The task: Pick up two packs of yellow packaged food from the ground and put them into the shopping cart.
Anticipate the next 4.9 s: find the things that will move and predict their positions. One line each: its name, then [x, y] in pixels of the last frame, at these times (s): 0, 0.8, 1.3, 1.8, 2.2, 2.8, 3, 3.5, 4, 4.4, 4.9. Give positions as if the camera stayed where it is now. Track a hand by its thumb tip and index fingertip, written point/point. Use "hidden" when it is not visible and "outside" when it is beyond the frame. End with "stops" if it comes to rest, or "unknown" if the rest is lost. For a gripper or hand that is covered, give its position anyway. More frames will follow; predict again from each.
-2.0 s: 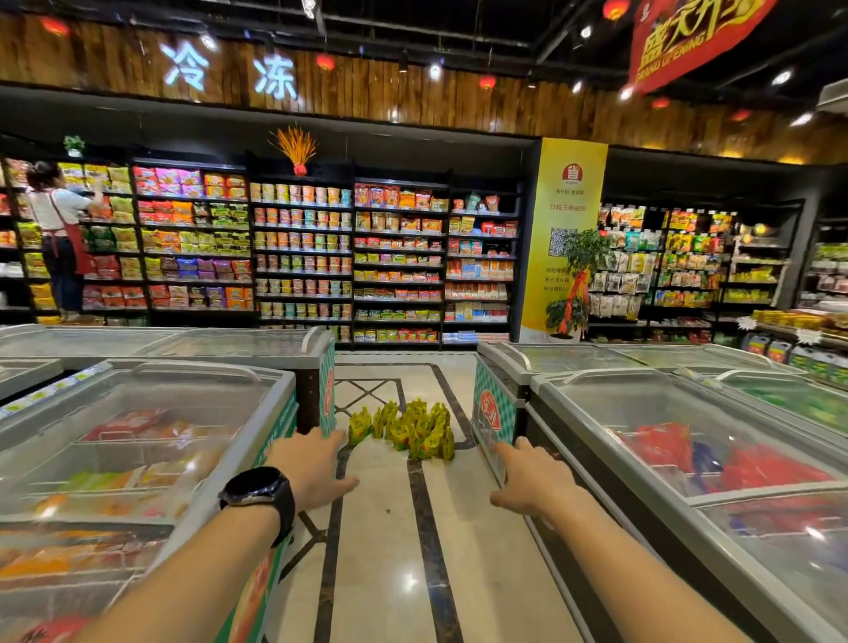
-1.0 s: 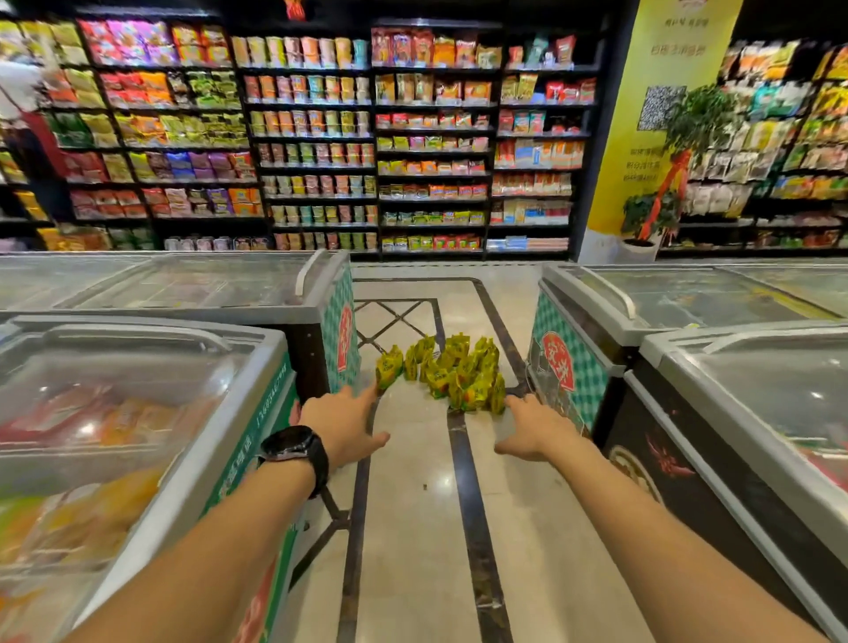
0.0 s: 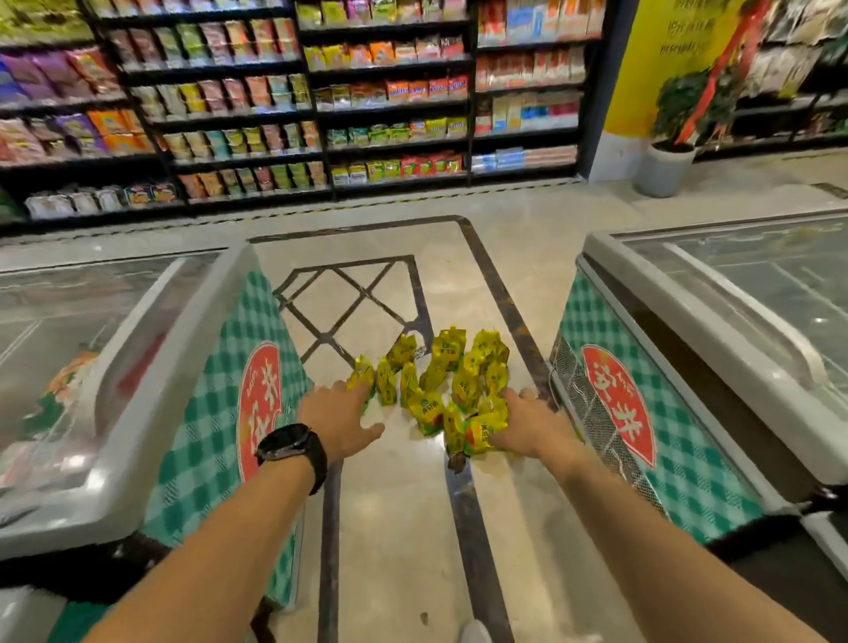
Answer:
yellow soybean paste spout pouch: [427, 411] [427, 411] [427, 411] [421, 409] [417, 410] [395, 313] [398, 274] [403, 240] [497, 281] [664, 429] outside
yellow soybean paste spout pouch: [454, 431] [454, 431] [456, 432] [457, 417] [452, 413] [446, 315] [454, 270] [460, 249] [539, 314] [701, 552] outside
left hand: [389, 419]/[365, 392] [403, 372]/[395, 362] [428, 417]/[418, 405] [420, 412]/[415, 399] [416, 404]/[414, 399] [398, 296]/[396, 314] [402, 257]/[401, 266] [398, 216]/[411, 229] [492, 260]/[510, 268] [663, 413]/[693, 423] outside
right hand: [484, 437]/[502, 393] [439, 386]/[457, 375] [443, 436]/[462, 429] [450, 420]/[457, 416] [448, 412]/[452, 409] [440, 303]/[443, 317] [445, 263]/[450, 267] [439, 232]/[463, 247] [517, 293]/[548, 307] [684, 507]/[730, 547] outside

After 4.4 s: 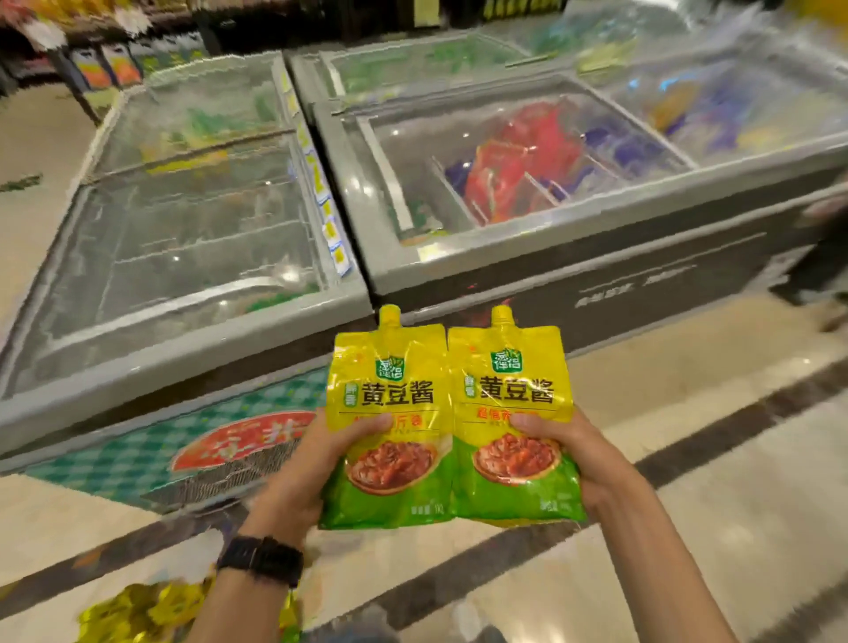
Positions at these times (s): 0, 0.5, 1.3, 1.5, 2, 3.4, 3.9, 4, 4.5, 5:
yellow soybean paste spout pouch: [388, 424] [569, 287] [789, 213] outside outside outside outside outside outside outside
yellow soybean paste spout pouch: [511, 422] [668, 308] outside outside outside outside outside outside outside outside
left hand: [394, 428]/[391, 400] [581, 278]/[576, 277] [804, 207]/[794, 214] outside outside outside outside outside outside outside
right hand: [505, 433]/[491, 397] [659, 310]/[655, 310] outside outside outside outside outside outside outside outside

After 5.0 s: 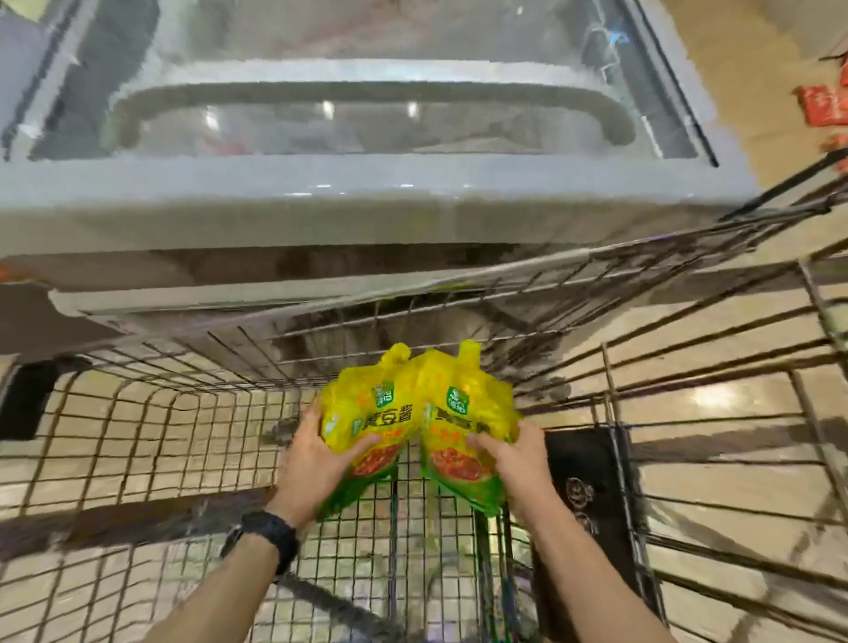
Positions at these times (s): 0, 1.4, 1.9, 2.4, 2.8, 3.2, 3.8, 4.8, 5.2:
yellow soybean paste spout pouch: [364, 424] [357, 408] [318, 461] [318, 461] hidden hidden hidden hidden hidden
yellow soybean paste spout pouch: [462, 424] [444, 428] outside outside outside hidden hidden hidden hidden
left hand: [389, 435]/[349, 393] [350, 407]/[316, 372] [140, 582]/[98, 432] outside unknown
right hand: [467, 444]/[478, 430] [473, 413]/[498, 396] [295, 592]/[355, 428] outside/[36, 530] unknown

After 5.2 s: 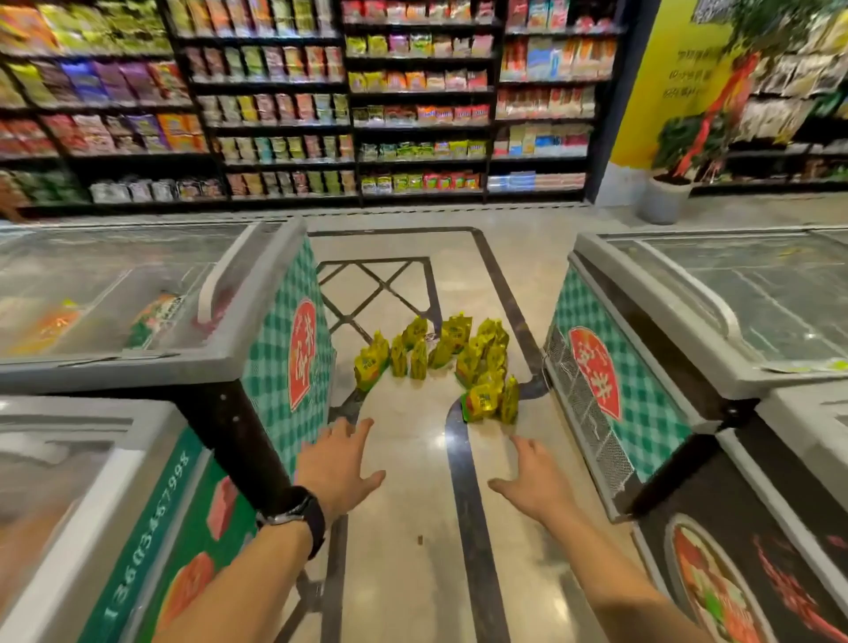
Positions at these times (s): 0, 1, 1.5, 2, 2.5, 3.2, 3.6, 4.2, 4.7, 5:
yellow soybean paste spout pouch: [419, 359] [419, 359] [419, 359] [428, 362] [429, 375] [429, 377] [424, 364] [416, 283] [423, 225] [448, 235]
yellow soybean paste spout pouch: [469, 367] [469, 367] [469, 367] [461, 368] [457, 373] [455, 383] [455, 366] [455, 283] [459, 225] [483, 242]
left hand: [389, 466]/[371, 414] [408, 286]/[403, 274] [408, 332]/[422, 326] [429, 352]/[424, 350] [423, 369]/[424, 363] [426, 375]/[425, 361] [424, 351]/[426, 355] [421, 257]/[418, 274] [420, 196]/[430, 214] [443, 212]/[455, 219]
right hand: [489, 479]/[511, 435] [449, 301]/[463, 300] [458, 350]/[472, 346] [461, 363]/[465, 361] [451, 373]/[456, 365] [445, 383]/[455, 379] [446, 362]/[456, 363] [449, 263]/[456, 281] [448, 205]/[463, 220] [467, 218]/[489, 238]

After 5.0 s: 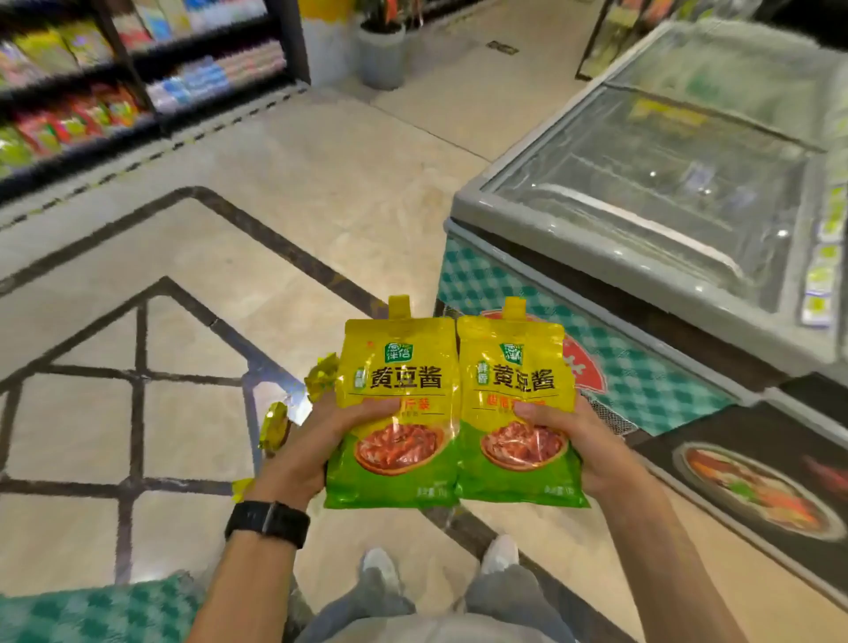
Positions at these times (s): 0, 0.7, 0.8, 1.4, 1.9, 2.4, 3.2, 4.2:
yellow soybean paste spout pouch: [395, 410] outside outside outside hidden hidden hidden hidden
yellow soybean paste spout pouch: [518, 408] outside outside outside hidden hidden hidden hidden
left hand: [398, 408]/[403, 381] outside outside outside unknown
right hand: [514, 424]/[507, 381] outside outside outside unknown

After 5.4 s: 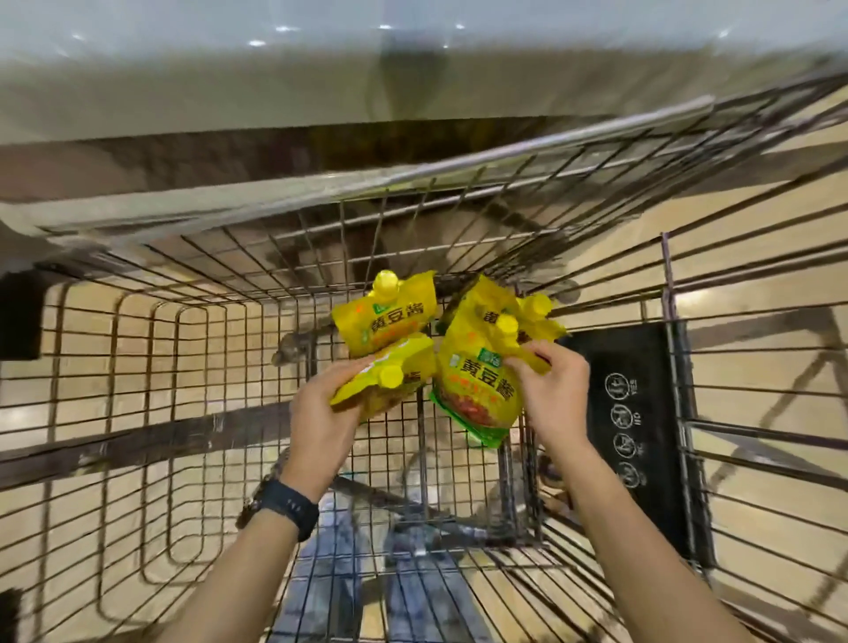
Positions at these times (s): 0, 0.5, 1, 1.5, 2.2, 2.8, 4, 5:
yellow soybean paste spout pouch: [388, 374] [397, 392] [291, 534] hidden hidden hidden hidden hidden
yellow soybean paste spout pouch: [480, 379] [504, 414] [522, 543] hidden hidden hidden hidden hidden
left hand: [370, 398]/[376, 365] [409, 415]/[390, 376] [125, 573]/[79, 435] unknown
right hand: [504, 361]/[506, 357] [513, 408]/[530, 392] [292, 539]/[307, 411] unknown

